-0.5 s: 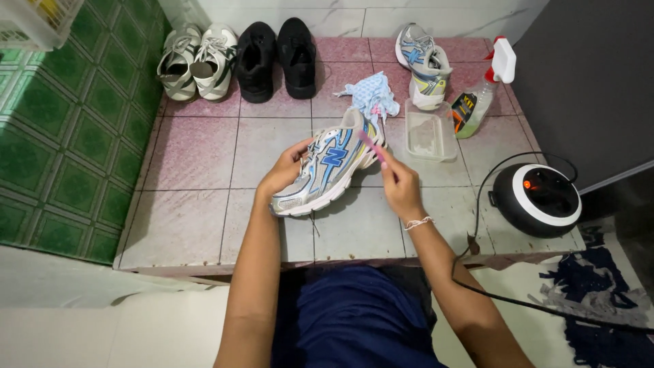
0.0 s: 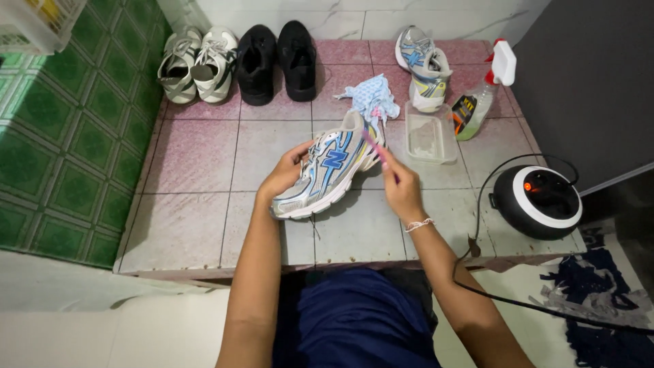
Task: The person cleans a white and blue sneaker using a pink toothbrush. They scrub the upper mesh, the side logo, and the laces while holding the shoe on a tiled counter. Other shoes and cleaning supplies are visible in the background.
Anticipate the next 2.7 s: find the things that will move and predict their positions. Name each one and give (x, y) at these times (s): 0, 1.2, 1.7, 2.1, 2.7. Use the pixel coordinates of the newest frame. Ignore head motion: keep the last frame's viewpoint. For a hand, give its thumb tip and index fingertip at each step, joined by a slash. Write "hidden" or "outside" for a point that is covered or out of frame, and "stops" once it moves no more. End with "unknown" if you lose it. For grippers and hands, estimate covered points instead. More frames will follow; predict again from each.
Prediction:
pink toothbrush: (380, 153) (375, 154) (371, 160) (370, 171) (387, 161)
right hand: (385, 168)/(380, 154) (383, 170)/(377, 155) (382, 174)/(373, 161) (377, 182)/(369, 168) (391, 171)/(386, 155)

